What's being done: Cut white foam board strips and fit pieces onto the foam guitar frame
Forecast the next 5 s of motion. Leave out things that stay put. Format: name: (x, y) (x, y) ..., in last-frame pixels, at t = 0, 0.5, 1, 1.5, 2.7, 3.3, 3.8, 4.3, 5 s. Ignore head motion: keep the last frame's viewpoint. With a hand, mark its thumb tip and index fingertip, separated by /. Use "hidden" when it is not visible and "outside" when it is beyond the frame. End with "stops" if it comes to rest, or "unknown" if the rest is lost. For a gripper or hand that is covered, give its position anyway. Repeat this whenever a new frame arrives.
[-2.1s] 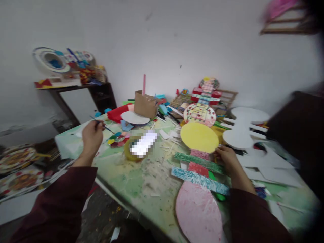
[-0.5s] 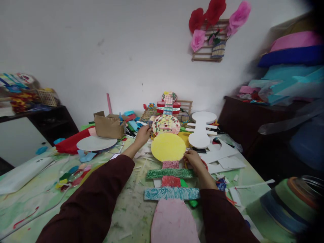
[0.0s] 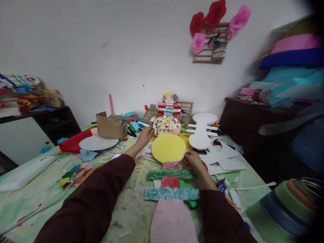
thin blue paintbrush: (150, 128) (148, 130) (149, 134) (158, 135) (162, 134) (161, 132) (165, 133) (165, 134) (157, 142)
left hand: (151, 130)/(153, 132) (149, 134)/(151, 135) (150, 135)/(151, 137) (158, 135)/(160, 136) (163, 132)/(164, 133) (161, 130)/(163, 132) (164, 132)/(166, 133) (163, 132)/(165, 133) (155, 138)/(157, 140)

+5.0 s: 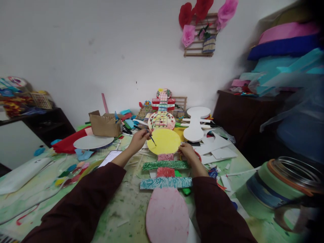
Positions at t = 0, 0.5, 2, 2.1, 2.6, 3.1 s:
thin blue paintbrush: (151, 136) (152, 140) (159, 137) (162, 139) (168, 138) (135, 126)
left hand: (149, 133)/(151, 134) (151, 138)/(153, 139) (159, 136)/(161, 136) (160, 137)/(162, 138) (169, 137)/(171, 137) (130, 122)/(129, 123)
right hand: (176, 145)/(176, 147) (176, 146)/(176, 146) (176, 145)/(176, 145) (176, 145)/(176, 145) (176, 145)/(176, 145) (182, 139)/(181, 140)

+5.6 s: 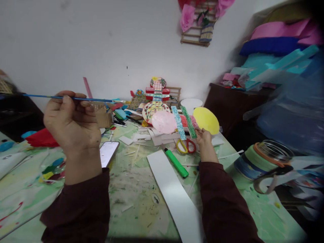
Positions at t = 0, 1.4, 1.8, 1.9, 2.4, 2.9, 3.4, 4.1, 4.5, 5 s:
yellow and pink foam guitar: (185, 122) (182, 127) stops
wide white foam board strip: (172, 192) (172, 192) (172, 192) (172, 192) (172, 192) (172, 192) (169, 187) (166, 152) (166, 143) (175, 161)
green utility knife: (176, 163) (176, 163) (176, 163) (176, 163) (176, 163) (169, 155) (173, 155) (201, 140) (194, 157) (193, 159)
left hand: (71, 95)/(68, 96) (66, 167)/(68, 163) (72, 159)/(81, 151) (93, 162)/(103, 155) (148, 154)/(151, 151) (149, 157)/(151, 153) (154, 166)/(157, 157) (130, 141)/(130, 138) (151, 165)/(149, 155) (160, 186)/(160, 184)

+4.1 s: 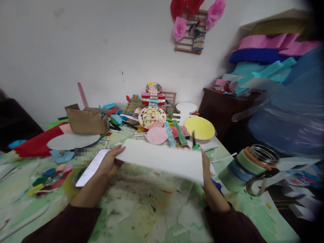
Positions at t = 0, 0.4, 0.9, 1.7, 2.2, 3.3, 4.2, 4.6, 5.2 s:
wide white foam board strip: (161, 161) (161, 152) (171, 170) (160, 167) (159, 174) (159, 207) (171, 200) (167, 194) (159, 192)
green utility knife: (195, 146) (189, 164) (188, 166) (183, 167) (179, 166) (170, 165) (176, 179) (173, 182) (166, 195)
left hand: (126, 149)/(125, 146) (146, 174)/(144, 163) (155, 195)/(156, 193) (155, 188)/(153, 184) (161, 202)/(160, 205) (159, 201)/(158, 193) (152, 191)/(159, 167) (157, 200)/(153, 180) (146, 178)/(150, 172)
right hand: (187, 156)/(190, 156) (180, 160)/(184, 160) (178, 163)/(183, 164) (172, 168)/(178, 167) (171, 171)/(175, 169) (165, 169)/(168, 168) (166, 178)/(171, 177) (167, 186)/(172, 190) (166, 201)/(170, 201)

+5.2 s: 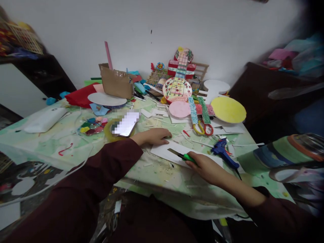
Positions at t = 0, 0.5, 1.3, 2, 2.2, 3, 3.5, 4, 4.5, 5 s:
wide white foam board strip: (181, 153) (174, 147) (171, 144) (172, 144) (172, 143) (169, 147) (172, 148) (181, 150) (185, 153) (188, 154)
green utility knife: (187, 158) (170, 151) (167, 151) (168, 150) (167, 150) (167, 150) (171, 150) (181, 154) (197, 161) (216, 169)
left hand: (169, 142)/(172, 139) (172, 140)/(174, 138) (173, 140)/(175, 138) (173, 140)/(175, 138) (172, 140)/(175, 138) (176, 142)/(173, 142) (176, 142)/(174, 143) (175, 141)/(177, 143) stops
right hand: (187, 162)/(189, 163) (169, 153)/(173, 154) (170, 153)/(172, 154) (169, 152)/(172, 153) (169, 153)/(172, 154) (173, 152)/(172, 152) (176, 152)/(175, 153) (186, 156)/(186, 158) (202, 163)/(204, 165) (222, 170)/(223, 174)

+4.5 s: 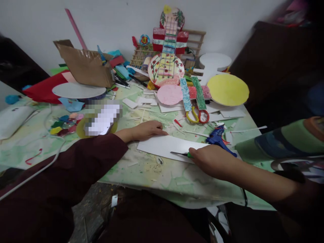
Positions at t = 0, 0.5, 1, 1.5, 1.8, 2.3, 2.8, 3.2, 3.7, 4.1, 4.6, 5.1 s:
wide white foam board strip: (175, 147) (178, 149) (180, 150) (179, 131) (181, 104) (183, 113) (163, 130) (140, 121) (145, 113) stops
green utility knife: (189, 155) (210, 162) (227, 170) (300, 180) (228, 161) (200, 134) (192, 140) (230, 131) (223, 161) (211, 151) (206, 152) (199, 148)
narrow white foam board strip: hidden hidden hidden hidden hidden (190, 134) (182, 139) (212, 129) (209, 165) (199, 151) (170, 149) (160, 138)
left hand: (162, 134)/(167, 136) (163, 134)/(167, 136) (161, 133)/(167, 136) (154, 123)/(159, 122) (154, 115)/(155, 122) (165, 125)/(160, 131) (166, 114)/(168, 112) (144, 99)/(146, 99) (143, 97)/(141, 99) (188, 135)/(187, 127) (171, 149)/(173, 146) (162, 137)/(164, 135)
right hand: (194, 157)/(196, 159) (216, 164)/(217, 167) (240, 177)/(235, 177) (278, 188)/(283, 192) (210, 148)/(216, 147) (191, 123)/(197, 118) (178, 133)/(183, 128) (215, 140)/(221, 136) (209, 150)/(209, 151) (205, 139)/(205, 134) (203, 144)/(201, 150) (199, 151)/(201, 152)

